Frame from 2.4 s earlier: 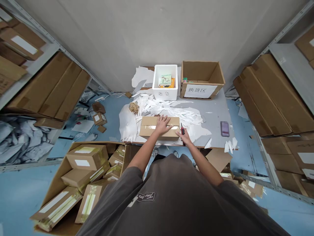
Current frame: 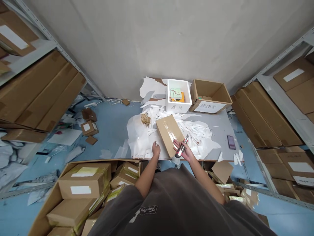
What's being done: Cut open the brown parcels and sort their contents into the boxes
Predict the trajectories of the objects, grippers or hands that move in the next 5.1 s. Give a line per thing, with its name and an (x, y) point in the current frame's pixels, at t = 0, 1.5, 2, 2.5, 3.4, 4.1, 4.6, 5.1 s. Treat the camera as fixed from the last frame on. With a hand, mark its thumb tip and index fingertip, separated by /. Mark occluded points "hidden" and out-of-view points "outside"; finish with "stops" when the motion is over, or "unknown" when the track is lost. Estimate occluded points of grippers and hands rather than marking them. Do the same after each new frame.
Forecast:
small brown cardboard parcel: (171, 136) (173, 136) (173, 135) (175, 135) hidden (177, 135) (174, 138) (174, 140)
red and black utility knife: (182, 148) hidden (178, 132) (183, 140) (192, 161) (200, 143) (197, 134) (200, 145)
left hand: (162, 141)/(159, 138) (172, 136)/(167, 123) stops

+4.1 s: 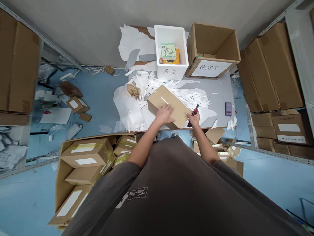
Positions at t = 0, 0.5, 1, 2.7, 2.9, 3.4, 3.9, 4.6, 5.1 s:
small brown cardboard parcel: (169, 108) (165, 112) (165, 113) (166, 113) (167, 113) (176, 110) (175, 109) stops
red and black utility knife: (194, 115) (192, 105) (196, 116) hidden (190, 116) (191, 92) (193, 123) (203, 109) (203, 114)
left hand: (174, 121)/(173, 107) (178, 125)/(180, 112) (177, 126)/(179, 112) (176, 114)/(174, 103) (162, 111)/(158, 99) (171, 117)/(167, 108) (173, 122)/(180, 122) (185, 122)/(187, 108) (184, 123)/(185, 106)
right hand: (185, 112)/(191, 112) (183, 107)/(189, 105) (190, 117)/(193, 119) unknown

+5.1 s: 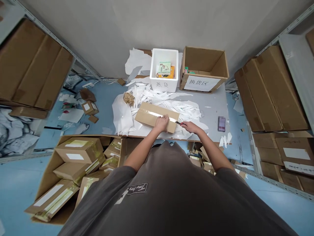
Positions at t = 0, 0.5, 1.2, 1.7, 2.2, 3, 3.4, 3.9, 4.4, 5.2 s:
small brown cardboard parcel: (157, 117) (157, 117) (157, 117) (157, 117) (156, 120) (156, 121) (156, 120) (156, 120) (151, 117) (138, 114)
red and black utility knife: (183, 125) (183, 126) (187, 135) (182, 127) (178, 126) (189, 130) (193, 132) stops
left hand: (165, 133)/(169, 116) (165, 133)/(169, 116) (169, 125)/(171, 112) (168, 120)/(170, 110) (168, 121)/(168, 112) (168, 124)/(167, 113) (167, 125)/(167, 113) (168, 122)/(167, 112) (144, 124)/(142, 115) (125, 119)/(127, 114)

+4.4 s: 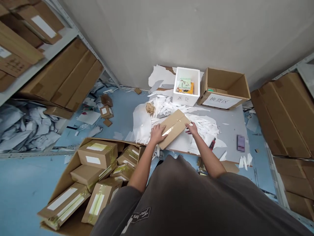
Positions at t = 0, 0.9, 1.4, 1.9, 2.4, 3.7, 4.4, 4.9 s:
small brown cardboard parcel: (173, 128) (164, 124) (168, 126) (166, 127) (166, 129) (173, 128) (167, 123) (157, 123)
green and white picture book: hidden hidden hidden hidden hidden hidden (170, 116) (198, 125)
white foam wrapping sheet: hidden (163, 125) (163, 125) (163, 125) (163, 125) (167, 126) (165, 131) (173, 127)
left hand: (167, 135)/(165, 126) (151, 128)/(152, 123) (150, 130)/(149, 124) (163, 132)/(162, 136) (159, 152)/(160, 144) (163, 149)/(162, 147) (158, 140)/(159, 141) (149, 141)/(150, 142)
right hand: (185, 124)/(189, 123) (167, 130)/(175, 120) (181, 133)/(181, 130) unknown

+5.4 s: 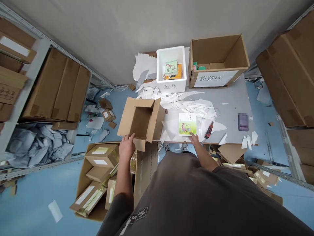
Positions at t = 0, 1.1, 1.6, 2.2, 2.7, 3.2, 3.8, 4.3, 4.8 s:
small brown cardboard parcel: (141, 122) (149, 123) stops
green and white picture book: hidden (188, 122) (190, 110) (186, 104) (190, 103) (182, 104) (181, 89) (174, 66) (172, 70)
left hand: (133, 142)/(137, 133) (186, 130)/(186, 124) (182, 123)/(177, 114) (180, 123)/(177, 106) (181, 121)/(177, 107) (173, 124)/(168, 102) (161, 104)/(160, 89) (163, 71)/(157, 64) (162, 83)/(161, 79)

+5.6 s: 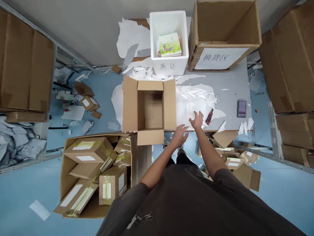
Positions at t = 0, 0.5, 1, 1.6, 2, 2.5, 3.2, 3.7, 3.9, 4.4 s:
small brown cardboard parcel: (150, 109) (150, 109) (150, 109) (144, 112) (155, 111) (235, 118) (296, 193) (281, 202) (281, 202) hidden
white foam wrapping sheet: (185, 111) (184, 116) (191, 119) (143, 117) (152, 114) (228, 122) (301, 194) hidden hidden hidden
left hand: (190, 134)/(191, 127) (175, 122)/(176, 120) (196, 131)/(202, 124) (144, 135)/(145, 131) (152, 134)/(153, 133) (214, 145)/(215, 145) (277, 180)/(285, 183) (216, 149)/(221, 139) (179, 157)/(177, 147) (109, 209)/(94, 207)
right hand: (190, 119)/(193, 112) (196, 117)/(196, 110) (200, 115)/(203, 111) (150, 122)/(148, 114) (165, 132)/(167, 124) (223, 148)/(229, 146) (279, 193)/(281, 189) (250, 153)/(260, 144) (212, 148)/(215, 137) (118, 192)/(100, 190)

